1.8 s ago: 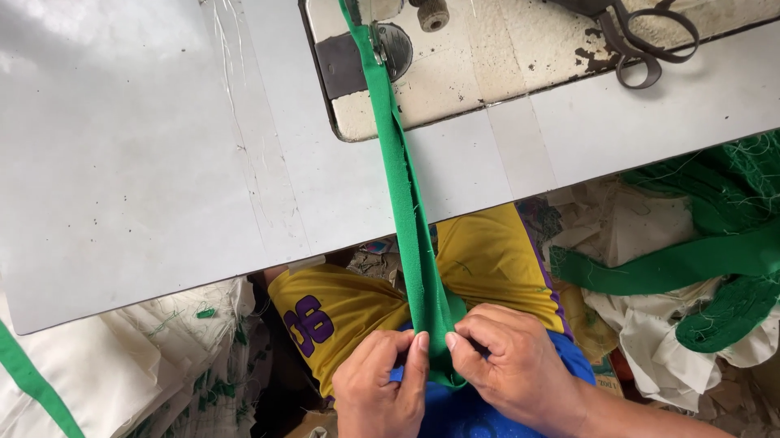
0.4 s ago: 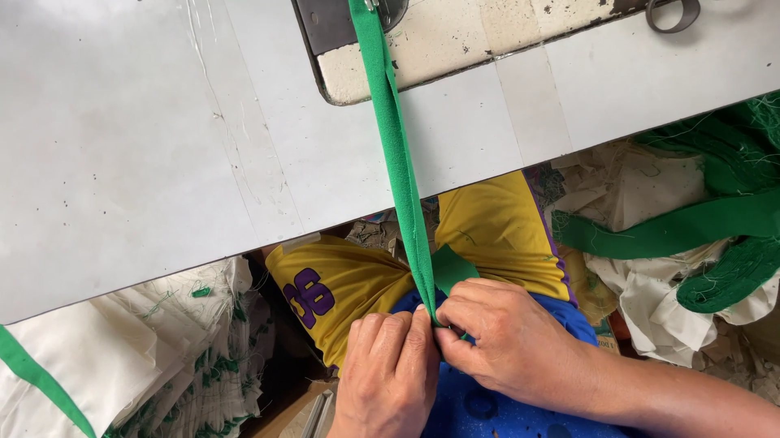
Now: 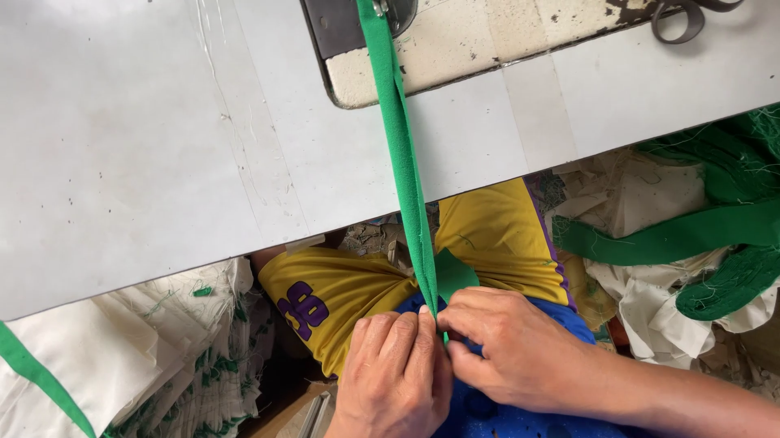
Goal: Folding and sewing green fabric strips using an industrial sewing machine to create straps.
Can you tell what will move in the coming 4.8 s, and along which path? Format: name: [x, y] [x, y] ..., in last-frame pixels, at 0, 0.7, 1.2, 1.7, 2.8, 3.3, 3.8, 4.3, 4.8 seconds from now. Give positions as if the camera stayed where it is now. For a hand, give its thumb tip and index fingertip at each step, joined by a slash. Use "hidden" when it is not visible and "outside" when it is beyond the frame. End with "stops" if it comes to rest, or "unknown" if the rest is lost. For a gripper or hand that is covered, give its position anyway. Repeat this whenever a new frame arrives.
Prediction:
long green fabric strap: [407, 183] [405, 183] [421, 187] [422, 188] [422, 195] [429, 202] [432, 219] [431, 212] [409, 141]
left hand: [441, 331]/[430, 310] [440, 331]/[425, 307] [395, 125]/[376, 153] [406, 136]/[380, 150] [394, 147]/[378, 174] [393, 150]/[379, 182] [409, 163]/[397, 189] [423, 152]/[416, 161] [381, 68]/[389, 65]
right hand: [447, 338]/[459, 346] [442, 323]/[427, 305] [459, 312]/[441, 309] [460, 307]/[453, 307] [463, 313]/[455, 313] [468, 291]/[464, 303] [455, 290]/[455, 295] [461, 301]/[449, 299] [447, 295]/[436, 292]

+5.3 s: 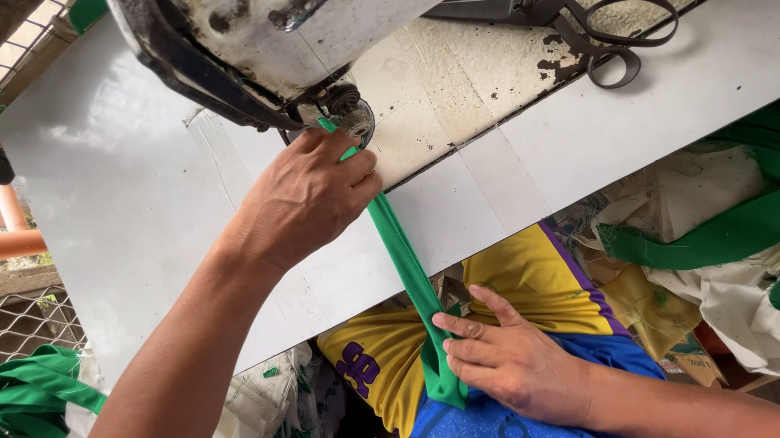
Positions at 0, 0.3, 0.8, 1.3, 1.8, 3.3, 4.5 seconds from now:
long green fabric strap: [394, 241] [393, 237] [389, 247] [392, 247] [393, 247] [386, 233] [376, 221]
left hand: [362, 167]/[354, 189] [364, 178]/[364, 169] [345, 201]/[356, 181] [352, 192]/[364, 182] [339, 176]/[352, 193] [369, 198]/[357, 186] [398, 256]/[385, 234]
right hand: [457, 367]/[451, 364] [457, 374]/[447, 369] [466, 417]/[451, 407] [453, 378]/[449, 379] [454, 380]/[448, 380] [439, 344]/[431, 341] [427, 314]/[416, 308]

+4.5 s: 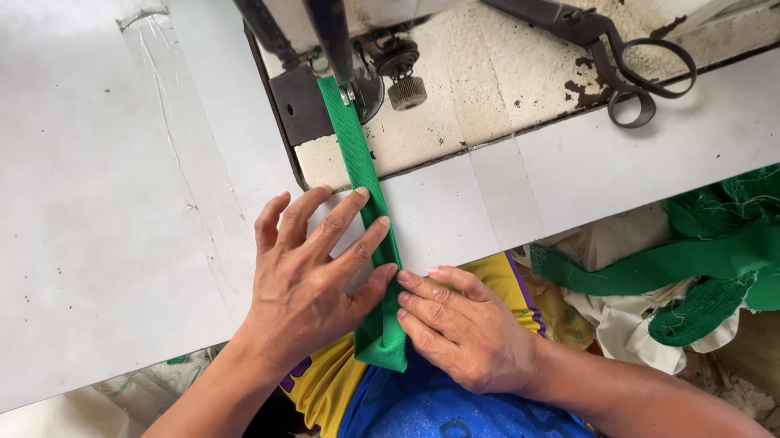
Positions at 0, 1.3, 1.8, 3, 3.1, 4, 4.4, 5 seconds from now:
long green fabric strap: [373, 209] [359, 208] [349, 211] [385, 261] [402, 266] [404, 275] [404, 273] [392, 291]
left hand: [394, 254]/[383, 226] [359, 170]/[351, 155] [346, 117]/[330, 96] [418, 397]/[427, 398] [451, 425]/[460, 420] outside/[456, 420] outside/[435, 430] outside
right hand: [415, 324]/[400, 314] [368, 192]/[365, 188] [366, 147]/[353, 138] outside/[459, 434] [472, 398]/[467, 397] [462, 422]/[476, 421] [459, 420]/[472, 426] outside

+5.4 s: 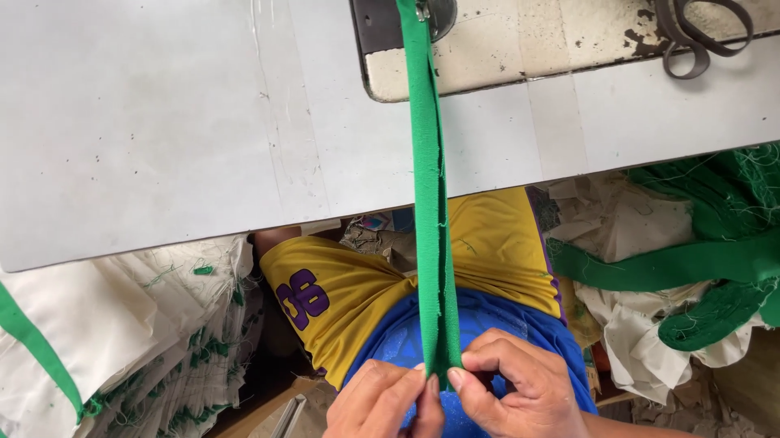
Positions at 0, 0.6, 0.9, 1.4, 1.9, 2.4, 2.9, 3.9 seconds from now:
long green fabric strap: [430, 201] [429, 203] [428, 200] [416, 194] [441, 187] [460, 146] [464, 130] [467, 127]
left hand: [435, 369]/[433, 369] [441, 381]/[436, 369] [441, 386]/[434, 366] [422, 367]/[409, 357] [453, 353]/[451, 356] [468, 201]/[461, 201] [495, 184]/[497, 184] [502, 179]/[487, 188]
right hand: [455, 368]/[466, 370] [449, 369]/[451, 372] [447, 374]/[445, 367] [456, 400]/[417, 358] [460, 350]/[451, 336] [483, 341]/[476, 334] [501, 329]/[493, 321] [515, 316]/[512, 313]

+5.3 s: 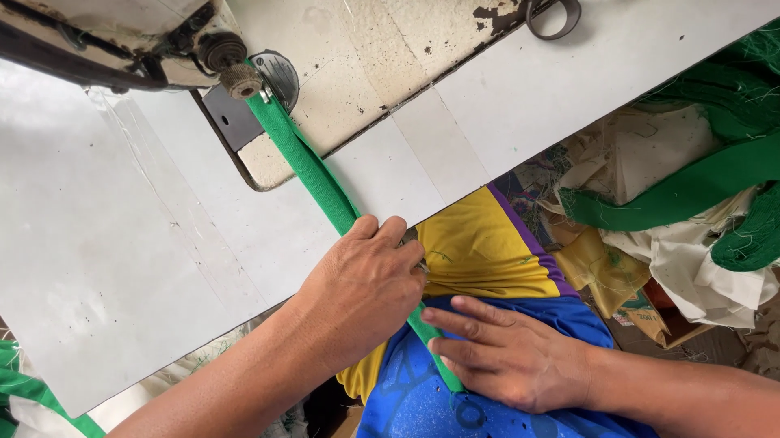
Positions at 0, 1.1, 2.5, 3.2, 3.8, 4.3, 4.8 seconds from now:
long green fabric strap: [341, 213] [348, 240] [343, 240] [340, 252] [340, 245] [328, 225] [326, 223]
left hand: [407, 277]/[393, 294] [317, 180]/[309, 200] [289, 165]/[284, 165] [309, 182]/[297, 147] [323, 207]/[310, 178] [305, 175]/[291, 147] [312, 184]/[299, 158]
right hand: [455, 369]/[434, 356] [439, 390]/[423, 376] [427, 385]/[412, 374] [436, 425]/[410, 405] [436, 404]/[406, 389] [402, 362]/[388, 348] [386, 339]/[378, 329]

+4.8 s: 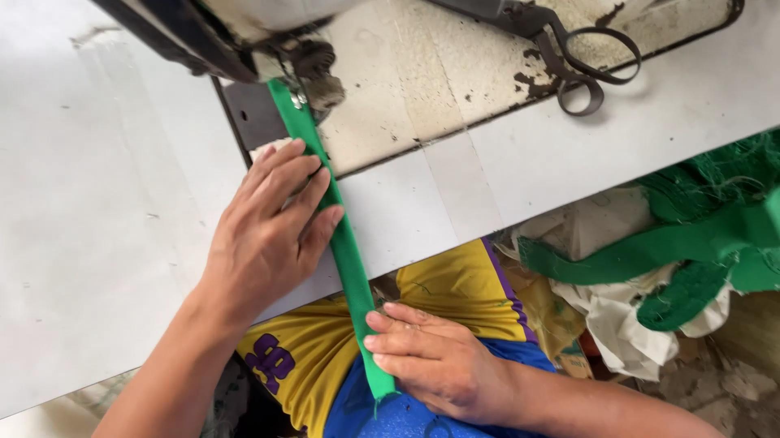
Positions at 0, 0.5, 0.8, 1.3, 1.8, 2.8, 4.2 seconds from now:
long green fabric strap: [345, 243] [333, 219] [336, 203] [317, 176] [304, 146] [285, 126] outside
left hand: [338, 202]/[327, 171] [327, 179]/[318, 146] [336, 198]/[326, 171] [315, 158]/[308, 138] [303, 153]/[300, 144] [296, 187]/[297, 170] outside
right hand: [388, 373]/[381, 362] [363, 327]/[355, 314] [372, 306]/[358, 294] [334, 257]/[323, 245] [326, 208]/[323, 211] [306, 207]/[313, 164] [323, 177]/[325, 152]

